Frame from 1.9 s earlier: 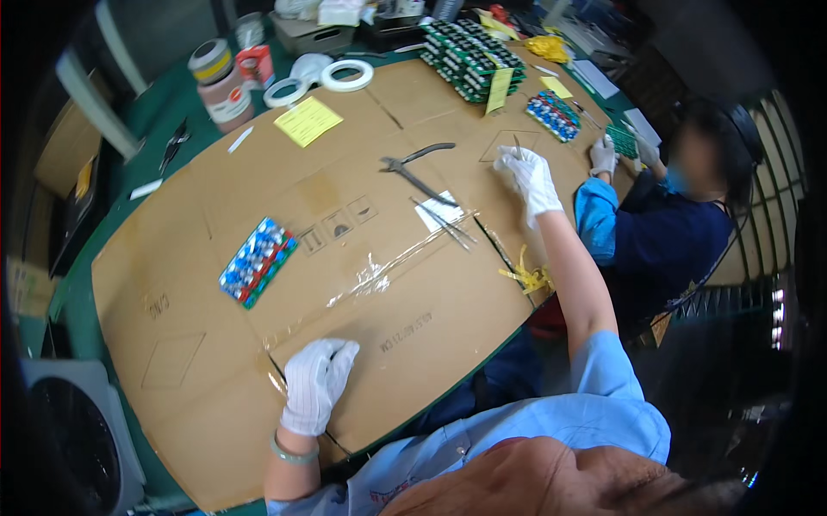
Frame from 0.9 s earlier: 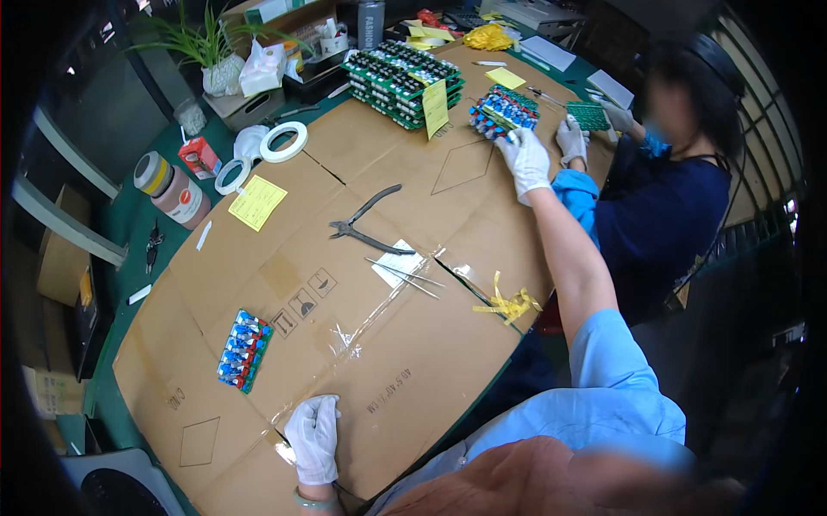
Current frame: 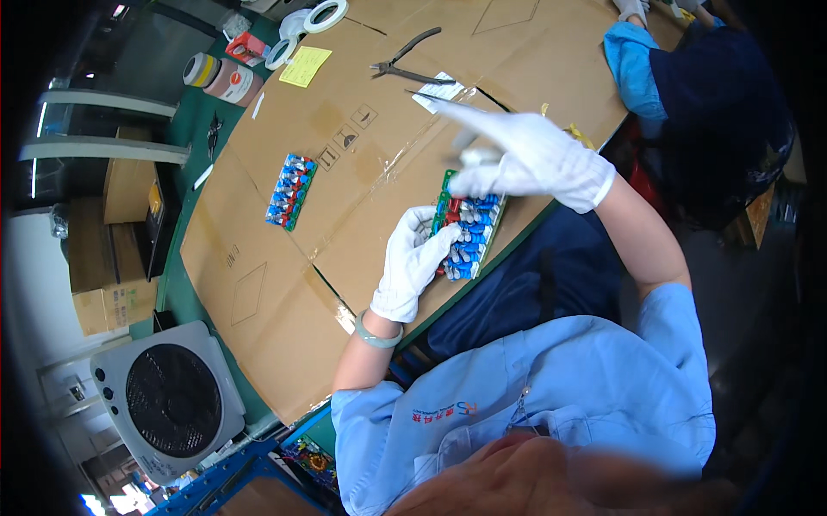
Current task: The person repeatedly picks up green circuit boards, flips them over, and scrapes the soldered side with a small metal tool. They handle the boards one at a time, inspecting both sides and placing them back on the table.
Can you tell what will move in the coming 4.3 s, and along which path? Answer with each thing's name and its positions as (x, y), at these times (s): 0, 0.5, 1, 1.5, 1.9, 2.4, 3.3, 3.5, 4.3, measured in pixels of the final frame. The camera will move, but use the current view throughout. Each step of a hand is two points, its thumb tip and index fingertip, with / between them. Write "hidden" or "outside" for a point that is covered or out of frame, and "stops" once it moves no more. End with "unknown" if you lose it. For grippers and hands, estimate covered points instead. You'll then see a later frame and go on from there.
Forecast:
green circuit board with blue and red components: (468, 227) (452, 219) (454, 215) (458, 215) (466, 214) stops
small metal scraper blade: (463, 142) (518, 243) (508, 258) (511, 265) (512, 270) (512, 269) (506, 265) (498, 258) hidden
yellow tape strip: (491, 239) (476, 229) (483, 219) (485, 214) (490, 214) (490, 214) (489, 211) (492, 211) (527, 126)
left hand: (454, 229)/(446, 214) (420, 217)/(408, 204) (455, 266)/(441, 202) (437, 233)/(440, 202) (474, 261)/(473, 214) stops
right hand: (462, 186)/(445, 116) (523, 258)/(516, 212) (515, 269)/(511, 243) (520, 277)/(521, 258) (523, 281)/(525, 263) (526, 279)/(523, 262) (525, 271)/(504, 246) (529, 275)/(503, 254) (577, 120)/(554, 104)

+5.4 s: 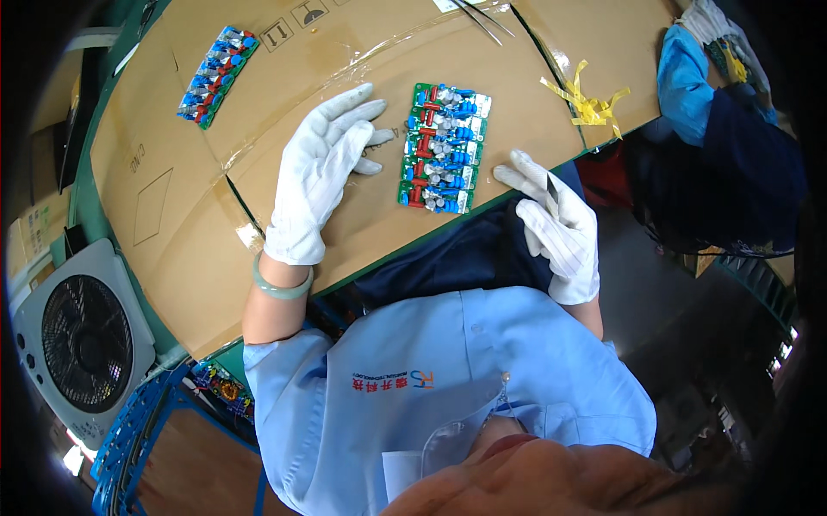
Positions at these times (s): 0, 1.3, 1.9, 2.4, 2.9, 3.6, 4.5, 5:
green circuit board with blue and red components: (445, 148) (479, 161) (480, 169) (481, 166) (481, 178) (485, 178) (407, 145) (377, 139)
small metal scraper blade: (552, 190) (545, 174) (545, 176) (549, 175) (544, 173) (549, 177) (490, 192) (454, 202)
yellow tape strip: hidden hidden hidden hidden hidden hidden (449, 135) (417, 118)
left hand: (367, 123)/(365, 95) (379, 139)/(422, 117) (381, 141)/(428, 118) (379, 144)/(426, 117) (372, 146)/(431, 122) (370, 149)/(428, 127) (338, 108)/(429, 102) (302, 118)/(397, 98)
right hand: (522, 208)/(521, 160) (505, 195)/(506, 162) (510, 194)/(505, 170) (511, 187)/(504, 165) (522, 193)/(501, 166) (514, 192)/(503, 170) (506, 168)/(504, 125) (454, 215)/(466, 168)

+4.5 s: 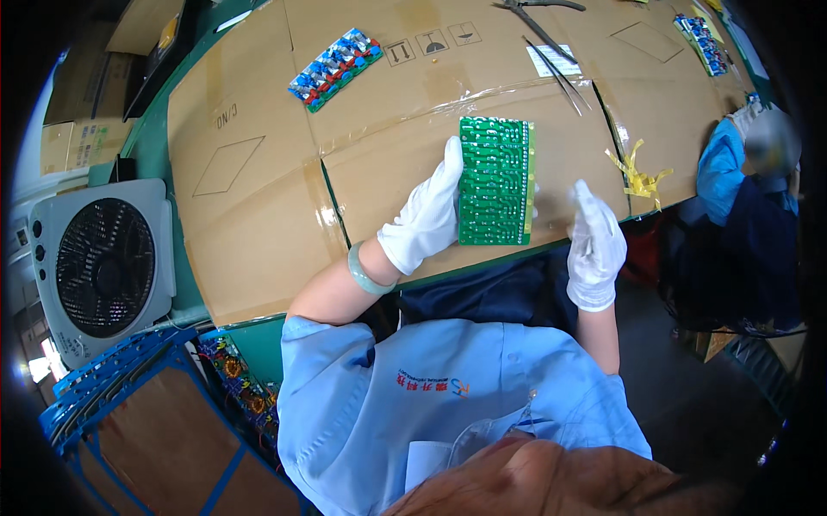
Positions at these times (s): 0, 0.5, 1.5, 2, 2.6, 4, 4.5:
green circuit board with blue and red components: (495, 181) (479, 167) (472, 176) (485, 190) (490, 188) (529, 251) (539, 229)
small metal scraper blade: (550, 236) (520, 238) (516, 222) (578, 232) (636, 243) (588, 254) (614, 248)
yellow tape strip: (530, 181) (507, 161) (502, 162) (670, 150) hidden hidden hidden
left hand: (449, 134)/(518, 150) (419, 132)/(492, 140) (429, 147)/(466, 144) (444, 164)/(474, 161) (435, 145)/(502, 163) (516, 308)/(545, 206) (509, 276)/(516, 153)
right hand: (567, 217)/(574, 182) (516, 249)/(536, 211) (520, 236)/(525, 202) (675, 205)/(686, 183) (613, 240)/(634, 208) (572, 262)/(553, 210) (585, 258)/(578, 213)

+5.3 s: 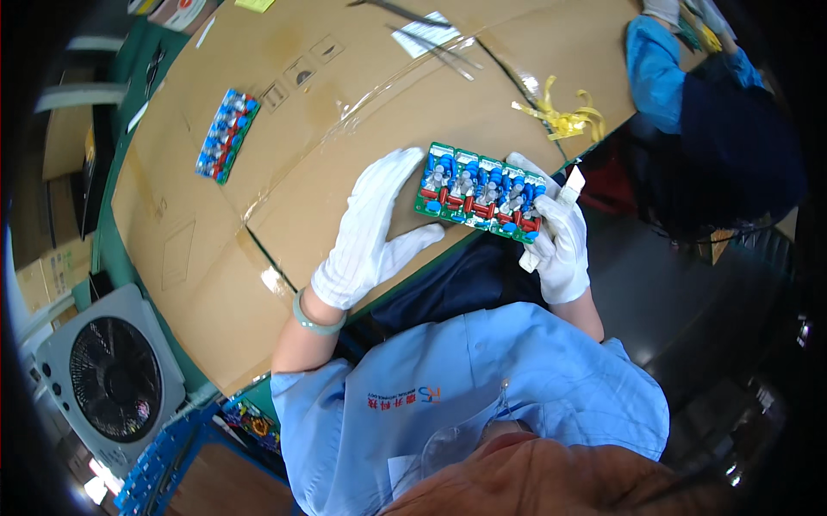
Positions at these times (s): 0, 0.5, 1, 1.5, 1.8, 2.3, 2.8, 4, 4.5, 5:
green circuit board with blue and red components: (481, 193) (586, 54) (578, 22) stops
small metal scraper blade: (570, 188) (632, 86) (620, 36) (565, 62) (519, 87) (428, 148) (433, 144) (433, 147) (435, 159) (570, 42)
left hand: (437, 234)/(419, 159) (429, 224)/(413, 160) (431, 227)/(417, 164) (436, 225)/(421, 165) (349, 171)/(313, 133) (233, 173)/(188, 168) (249, 169)/(196, 155) (242, 168)/(178, 152) (233, 170)/(196, 152) (218, 176)/(190, 170)
right hand: (543, 198)/(522, 163) (615, 76)/(621, 65) (603, 33)/(626, 20) (566, 31)/(579, 34) (511, 60)/(523, 52) (436, 158)/(423, 131) (439, 154)/(425, 128) (436, 161)/(426, 132) (453, 162)/(445, 132) (573, 43)/(572, 35)

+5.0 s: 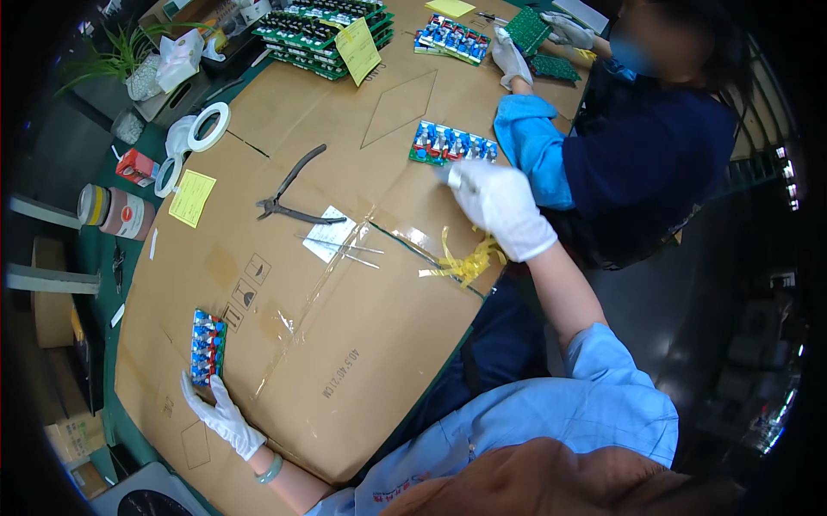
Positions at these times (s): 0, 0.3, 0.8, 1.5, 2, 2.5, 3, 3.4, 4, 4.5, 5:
green circuit board with blue and red components: (456, 37) (450, 36) (456, 35) (379, 98) (369, 391) (368, 366) (367, 362) (366, 363) (371, 356) (370, 358) (382, 366)
small metal scraper blade: (454, 178) hidden hidden hidden (385, 357) (443, 307) (444, 306) (441, 308) (433, 303) (433, 304) (412, 304)
yellow tape strip: hidden hidden hidden hidden (373, 418) (384, 390) (384, 386) (383, 386) (395, 378) (394, 379) (407, 356)
left hand: (210, 378)/(184, 374) (199, 384)/(180, 383) (206, 392)/(188, 390) (235, 386)/(207, 375) (347, 402)/(346, 361) (326, 391)/(330, 353) (328, 388)/(330, 351) (324, 386)/(328, 350) (329, 403)/(334, 349) (330, 402)/(336, 349) (370, 394)/(348, 370)
right hand: (456, 177)/(454, 169) (470, 47)/(473, 41) (463, 52)/(477, 29) (407, 129)/(402, 75) (401, 398)/(356, 346) (421, 325)/(411, 310) (422, 329)/(412, 316) (419, 332)/(409, 318) (416, 319)/(406, 311) (414, 320)/(404, 307) (387, 320)/(379, 286)

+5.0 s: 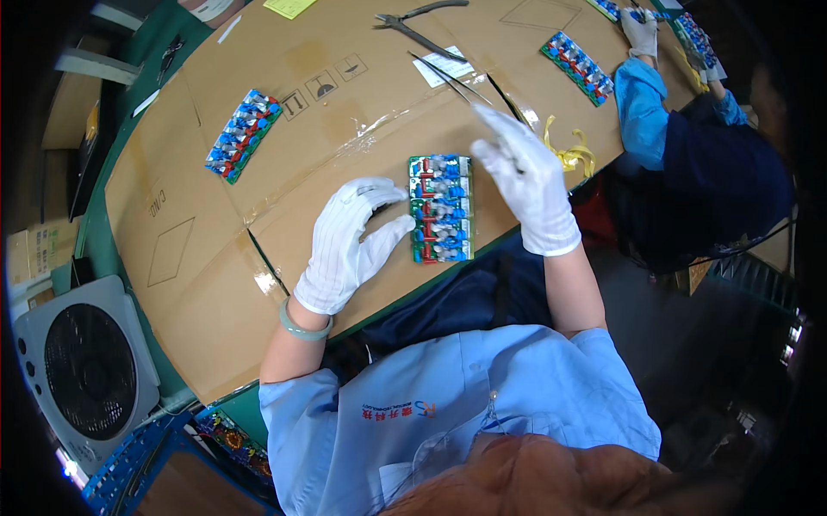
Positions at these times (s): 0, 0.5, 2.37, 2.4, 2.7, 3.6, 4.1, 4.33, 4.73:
small metal scraper blade: (508, 151) (481, 273) hidden hidden hidden (562, 192) (555, 191) (535, 172) (530, 173)
yellow tape strip: (472, 208) (466, 212) (487, 196) (491, 187) (510, 164) hidden hidden hidden hidden
left hand: (410, 237)/(401, 199) (444, 272)/(459, 214) (446, 258)/(462, 218) (447, 257)/(462, 219) (450, 261)/(467, 226) (463, 278)/(468, 227) (360, 213)/(353, 175) (357, 215)/(355, 185) (369, 214)/(371, 183)
right hand: (475, 156)/(482, 121) (481, 286)/(490, 257) (523, 224)/(518, 189) (529, 214)/(524, 181) (559, 182)/(559, 156) (557, 202)/(565, 173) (529, 198)/(529, 169) (508, 184)/(501, 159) (499, 182)/(494, 161)

